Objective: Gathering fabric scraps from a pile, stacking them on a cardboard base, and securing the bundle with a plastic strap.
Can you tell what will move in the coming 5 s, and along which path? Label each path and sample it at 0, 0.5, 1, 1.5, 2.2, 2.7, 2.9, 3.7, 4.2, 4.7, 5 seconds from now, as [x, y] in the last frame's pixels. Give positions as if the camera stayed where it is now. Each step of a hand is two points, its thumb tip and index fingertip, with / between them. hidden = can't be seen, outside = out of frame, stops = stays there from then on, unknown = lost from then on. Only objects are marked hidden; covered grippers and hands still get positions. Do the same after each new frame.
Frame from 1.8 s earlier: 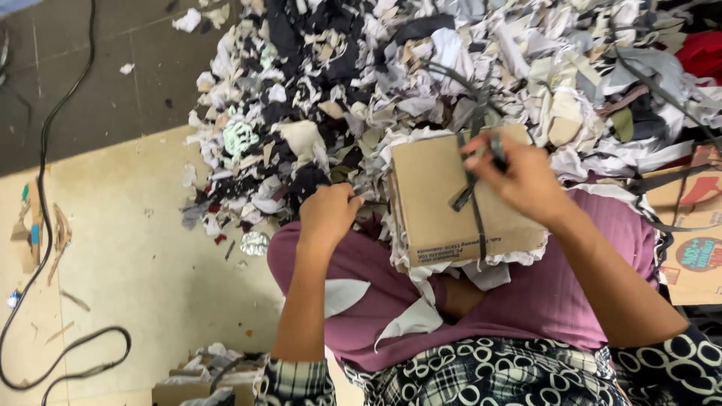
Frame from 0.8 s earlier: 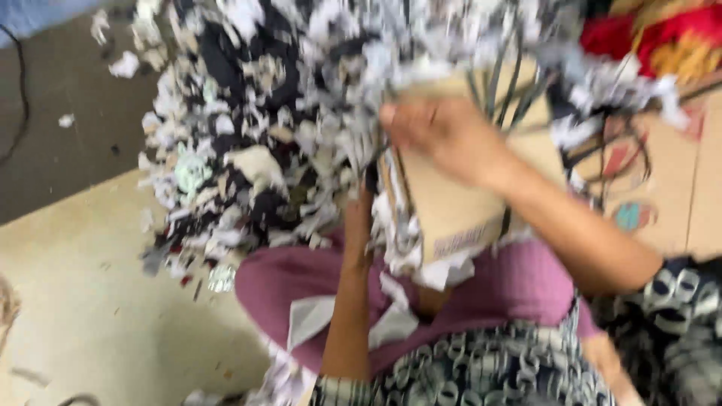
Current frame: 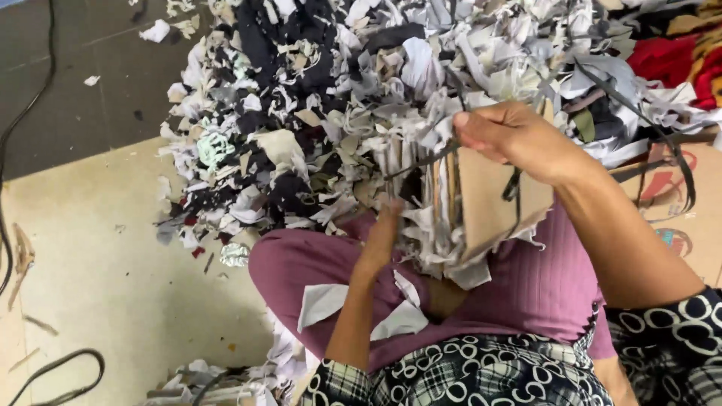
cardboard-topped bundle of fabric scraps: [468, 192] [477, 179] [452, 210] [455, 210] [466, 209] [451, 210] [443, 205] [459, 193] [459, 193] [459, 193] [446, 198]
black plastic strap: [429, 162] [403, 160] [388, 192] [405, 210] [361, 201] [316, 224] [349, 220] [436, 195] [448, 178] [437, 182] [427, 182]
left hand: [401, 197]/[389, 200] [387, 196]/[382, 202] [380, 193]/[382, 195] [390, 210]/[405, 221] [319, 175]/[333, 178] [236, 218]/[248, 223] [332, 199]/[351, 211] [490, 215]/[487, 158] [450, 160]/[460, 172] [440, 163]/[453, 170] [433, 178]/[420, 155]
right hand: [458, 115]/[484, 152] [418, 124]/[426, 151] [396, 185]/[393, 161] [390, 235]/[389, 196] [553, 208]/[527, 168] [450, 236]/[454, 168] [388, 256]/[421, 180] [444, 219]/[424, 201] [480, 159]/[477, 135] [473, 208]/[468, 197] [462, 196]/[465, 170]

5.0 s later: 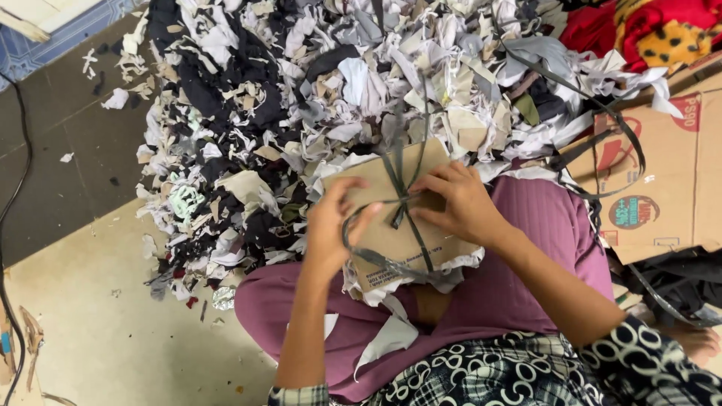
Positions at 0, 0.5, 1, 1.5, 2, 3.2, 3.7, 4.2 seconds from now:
cardboard-topped bundle of fabric scraps: [400, 220] [406, 221] [401, 228] [424, 209] stops
black plastic strap: [378, 209] [285, 253] [408, 179] [390, 185] [442, 189] [411, 195] [419, 197] [415, 186]
left hand: [380, 205]/[365, 185] [158, 245]/[136, 287] [431, 143]/[438, 174] [395, 226]/[380, 208] [381, 203]/[393, 198] [418, 200]/[420, 200] [399, 201]/[389, 218] [413, 189]/[407, 209]
right hand: [416, 215]/[413, 190] [377, 237]/[383, 184] [391, 207]/[405, 215] [385, 191]/[391, 214] [459, 188]/[434, 185] [397, 188]/[399, 184] [449, 180]/[455, 176] [436, 188]/[442, 191]

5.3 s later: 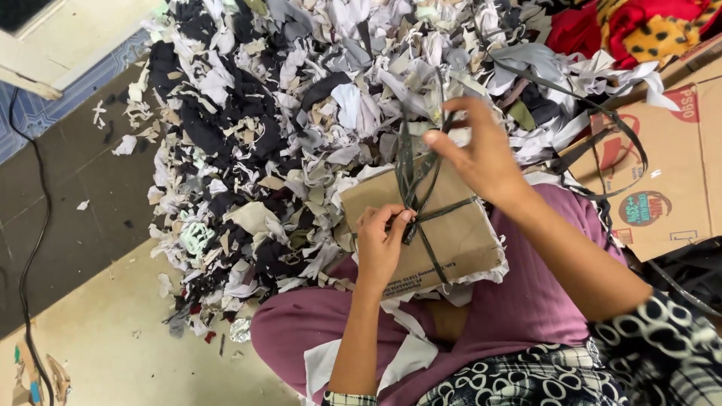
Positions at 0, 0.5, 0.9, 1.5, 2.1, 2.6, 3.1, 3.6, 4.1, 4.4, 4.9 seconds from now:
black plastic strap: [415, 209] [409, 204] [411, 202] [415, 215] [409, 216] [417, 214] [422, 208] [421, 197] [437, 190] [432, 194] [429, 200]
left hand: [407, 210]/[413, 217] [404, 210]/[406, 216] [395, 213]/[391, 206] [405, 215]/[396, 230] [406, 214]/[392, 227] [420, 219]/[417, 220] [435, 241]/[427, 248] [426, 207]/[415, 186] [439, 203]/[437, 201] [433, 192]/[430, 196] [327, 236]/[333, 233]
right hand: [426, 133]/[446, 107] [408, 206]/[407, 193] [414, 197]/[422, 203] [419, 221]/[424, 225] [414, 217]/[411, 218] [418, 204]/[418, 216] [435, 191]/[423, 188] [441, 171]/[430, 172] [451, 180]/[454, 171] [448, 201]/[446, 190] [470, 180]/[456, 194]

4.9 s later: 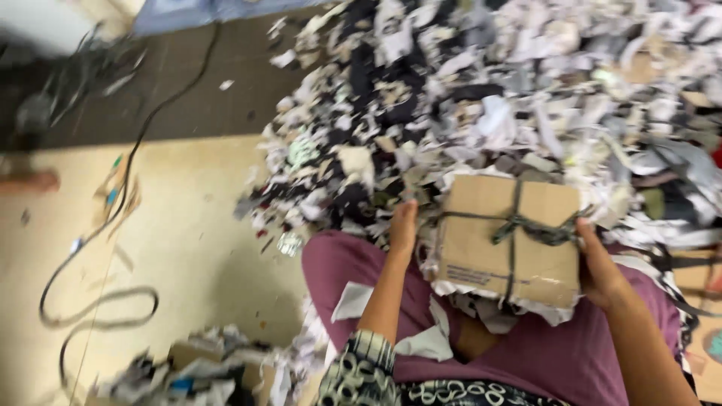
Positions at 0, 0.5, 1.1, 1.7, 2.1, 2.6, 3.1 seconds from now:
cardboard-topped bundle of fabric scraps: [508, 242] [476, 218] [232, 266] [247, 275] [248, 282] [265, 272] [265, 272]
black plastic strap: [519, 226] [487, 191] [224, 241] [249, 249] [249, 259] stops
left hand: [412, 204]/[415, 207] [350, 228]/[355, 224] [250, 293]/[262, 292] [232, 298]/[249, 321] [248, 303]/[231, 326] [286, 302]/[246, 324] [499, 278]/[488, 250]
right hand: [583, 222]/[554, 231] [535, 190]/[521, 189] [234, 237]/[248, 199] [262, 275]/[263, 235] [273, 262]/[291, 221] [303, 253]/[300, 207] [652, 237]/[656, 230]

